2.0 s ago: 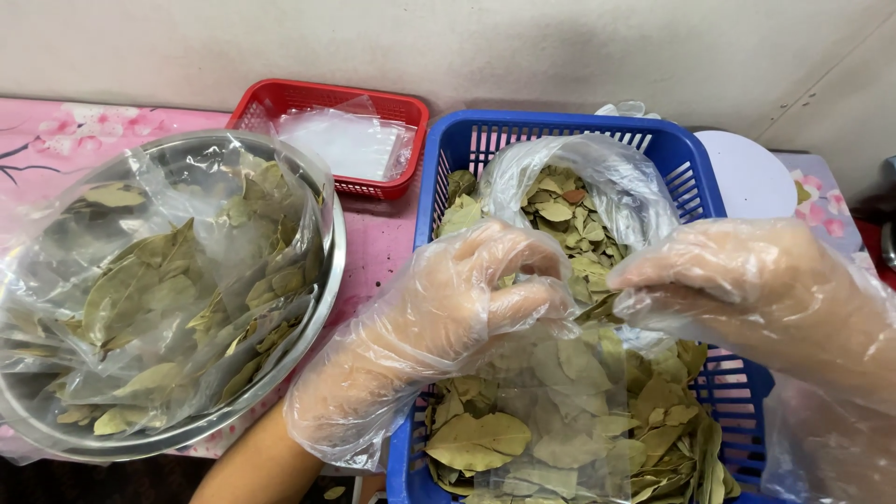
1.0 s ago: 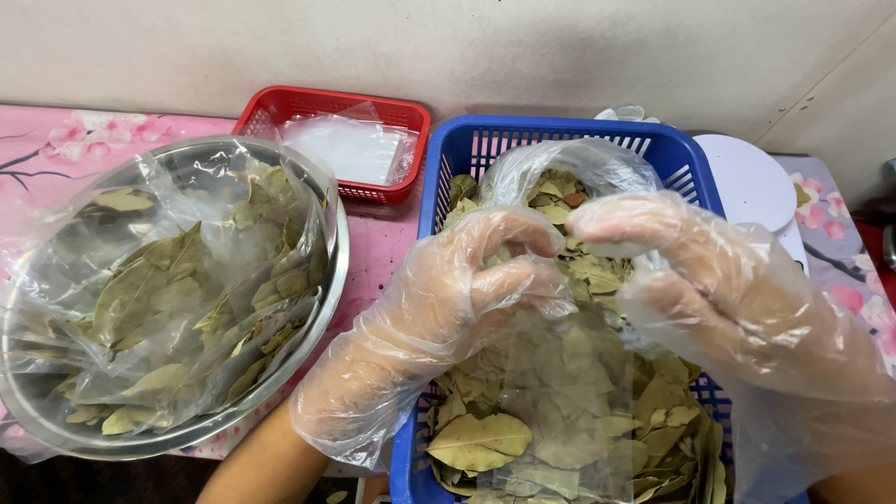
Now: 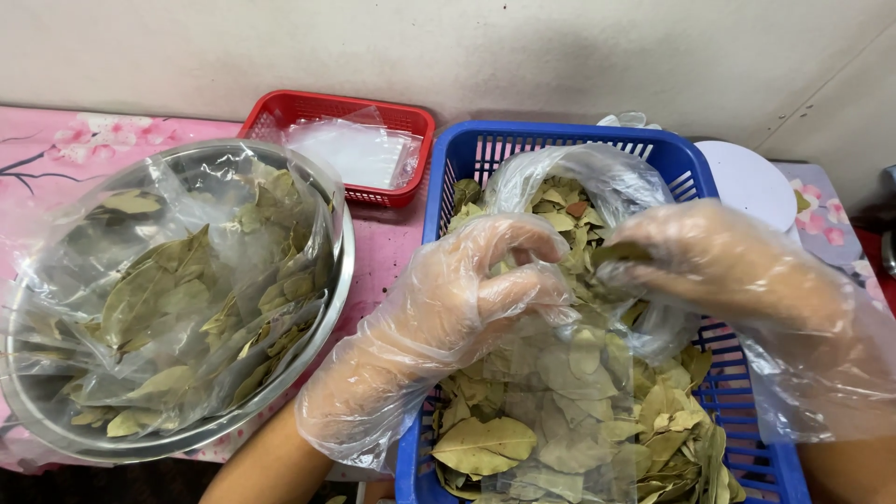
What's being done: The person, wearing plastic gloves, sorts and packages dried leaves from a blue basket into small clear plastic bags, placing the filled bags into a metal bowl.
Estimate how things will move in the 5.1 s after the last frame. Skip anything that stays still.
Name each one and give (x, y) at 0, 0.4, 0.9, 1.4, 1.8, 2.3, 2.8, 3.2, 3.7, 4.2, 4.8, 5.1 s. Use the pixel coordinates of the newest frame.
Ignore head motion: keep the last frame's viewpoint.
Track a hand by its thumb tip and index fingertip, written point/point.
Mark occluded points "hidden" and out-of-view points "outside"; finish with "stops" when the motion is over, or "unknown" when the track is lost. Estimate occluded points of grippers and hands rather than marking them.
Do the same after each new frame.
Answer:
small clear plastic bag: (556, 283) (560, 280) (564, 280) (551, 273) (548, 274) (553, 278) (555, 280) (551, 279) (547, 279) (539, 270) (538, 274) (549, 278)
bunch of dried bay leaves: (623, 256) (675, 222) (620, 262) hidden hidden hidden hidden hidden hidden hidden hidden hidden
bunch of dried bay leaves: hidden hidden hidden hidden (621, 286) (677, 227) (593, 262) hidden hidden hidden hidden hidden
bunch of dried bay leaves: hidden hidden hidden hidden hidden hidden hidden hidden (601, 297) (655, 231) (561, 253) hidden
left hand: (539, 297)/(558, 286) (542, 291)/(553, 286) (532, 294)/(560, 287) (537, 298)/(558, 278) (546, 291)/(548, 279) (538, 290)/(549, 281) (548, 300)/(553, 273) (535, 299)/(551, 272) (533, 293)/(548, 282) (536, 290)/(548, 279) (543, 292)/(546, 253) (548, 292)/(550, 266)
right hand: (617, 280)/(605, 269) (646, 249)/(665, 208) (603, 282)/(607, 266) (615, 319)/(608, 264) (619, 331)/(615, 295) (642, 254)/(632, 227) (615, 257)/(603, 238) (640, 239)/(616, 231) (602, 321)/(605, 310) (654, 232)/(661, 212) (583, 336)/(565, 284) (594, 317)/(572, 295)

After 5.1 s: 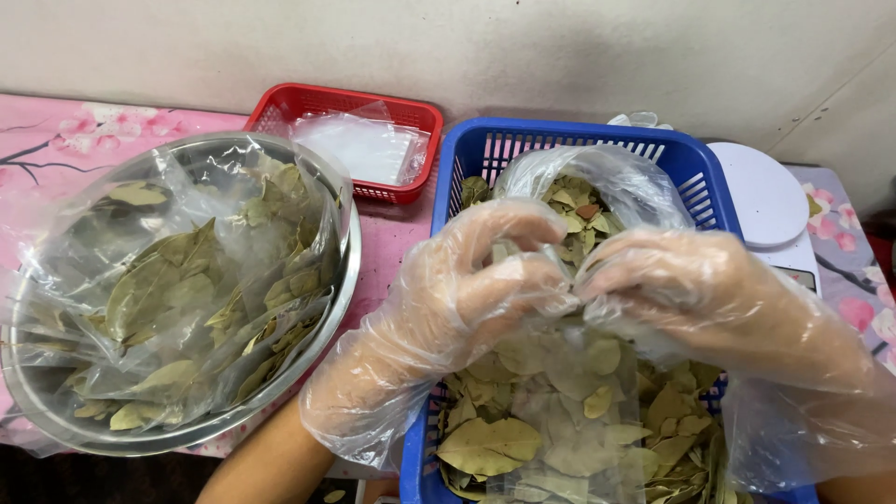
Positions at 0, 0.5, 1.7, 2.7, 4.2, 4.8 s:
small clear plastic bag: (560, 277) (584, 273) (548, 263) (544, 262) (575, 276) (583, 286)
bunch of dried bay leaves: hidden hidden (590, 278) (687, 226) (590, 276) hidden
left hand: (559, 291)/(563, 266) (556, 278)/(565, 243) (545, 286)/(557, 230) (554, 280)/(558, 254) (566, 290)/(539, 193) (578, 307)/(581, 276)
right hand: (604, 318)/(582, 295) (649, 282)/(632, 257) (614, 318)/(582, 257) (693, 213)/(708, 167) (645, 272)/(636, 248) (620, 282)/(606, 274)

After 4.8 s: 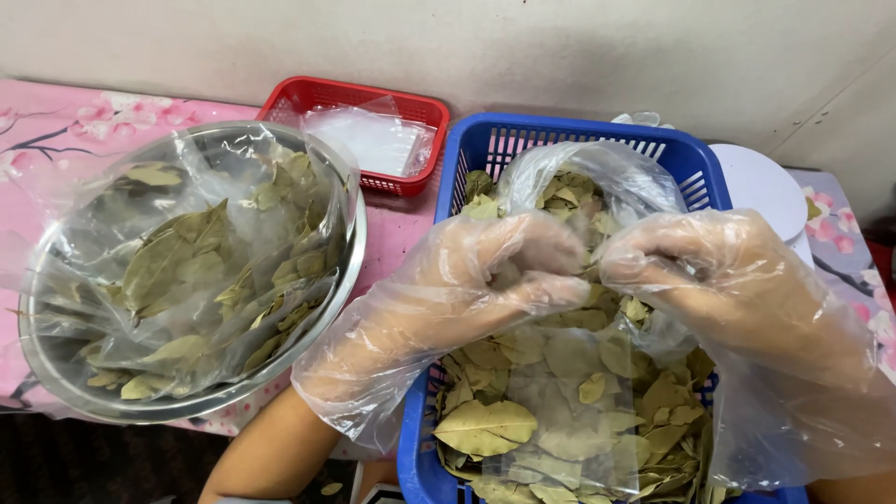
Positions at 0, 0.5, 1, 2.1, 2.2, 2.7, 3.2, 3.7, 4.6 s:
small clear plastic bag: (581, 273) (546, 291) (198, 202) (188, 245) (182, 246) (162, 241) stops
small clear plastic bag: (571, 399) (571, 399) (571, 399) (571, 399) (571, 399) (571, 399) (571, 389) (542, 333) (585, 323)
left hand: (574, 289)/(579, 261) (510, 286)/(518, 286) (107, 194)/(41, 196) (174, 255)/(153, 234) (180, 267)/(157, 244) (103, 269)/(0, 211) (397, 313)/(341, 281) (520, 316)/(511, 262) (546, 299)/(561, 296)
right hand: (616, 270)/(604, 263) (598, 291)/(590, 288) (584, 277)/(584, 284) (584, 298)/(574, 291) (578, 301)/(570, 290) (593, 308)/(573, 274) (587, 347)/(573, 314) (592, 311)/(601, 280) (585, 380)/(699, 313)

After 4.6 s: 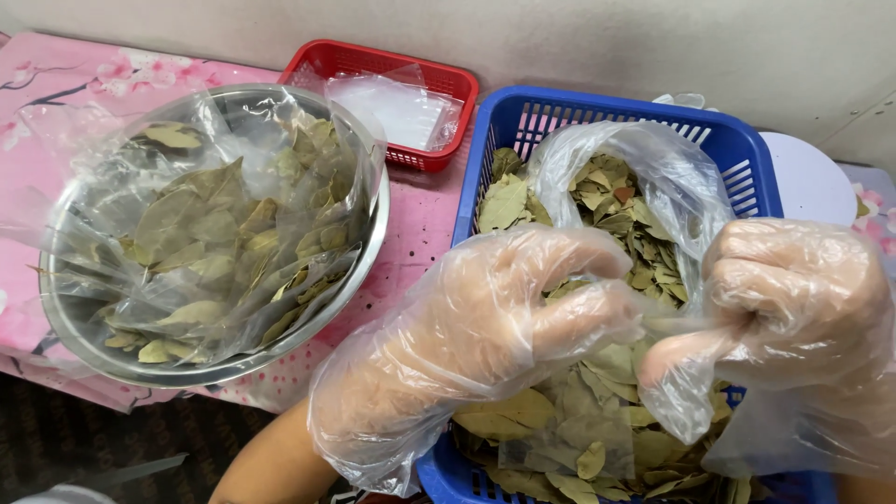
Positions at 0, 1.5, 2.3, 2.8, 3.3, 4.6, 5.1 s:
small clear plastic bag: (651, 329) (629, 356) (632, 335) (627, 349) (618, 314) (553, 243) (553, 247)
left hand: (606, 299)/(627, 299) (600, 292)/(632, 289) (614, 286)/(619, 282) (614, 285)/(627, 274) (608, 308)/(638, 285) (546, 223)/(546, 201) (546, 242)/(552, 186)
right hand: (639, 387)/(777, 325) (638, 337)/(684, 317) (683, 368)/(672, 325) (657, 443)/(676, 404) (649, 381)/(660, 344) (603, 347)/(588, 281) (530, 347)/(559, 204)

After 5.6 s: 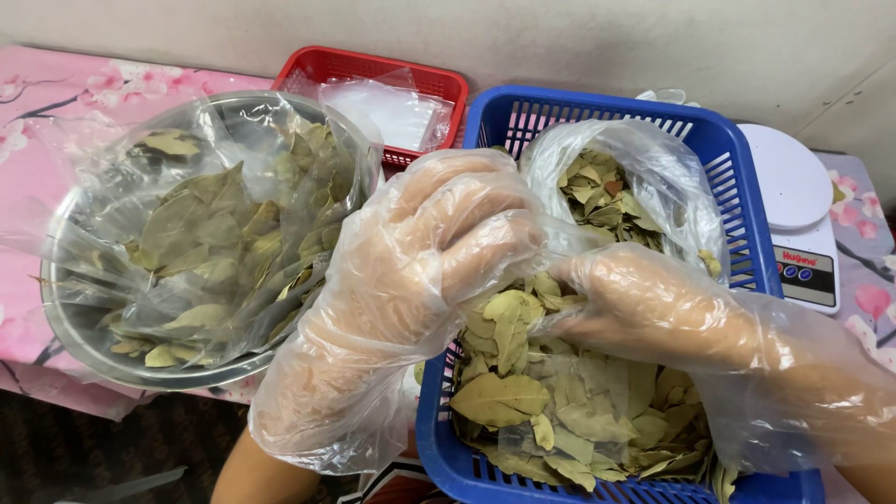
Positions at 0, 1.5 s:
small clear plastic bag: (546, 245) (594, 242)
bunch of dried bay leaves: (546, 301) (717, 195)
left hand: (518, 221)/(531, 227) (587, 210)/(607, 177)
right hand: (536, 338)/(536, 289) (735, 222)/(777, 176)

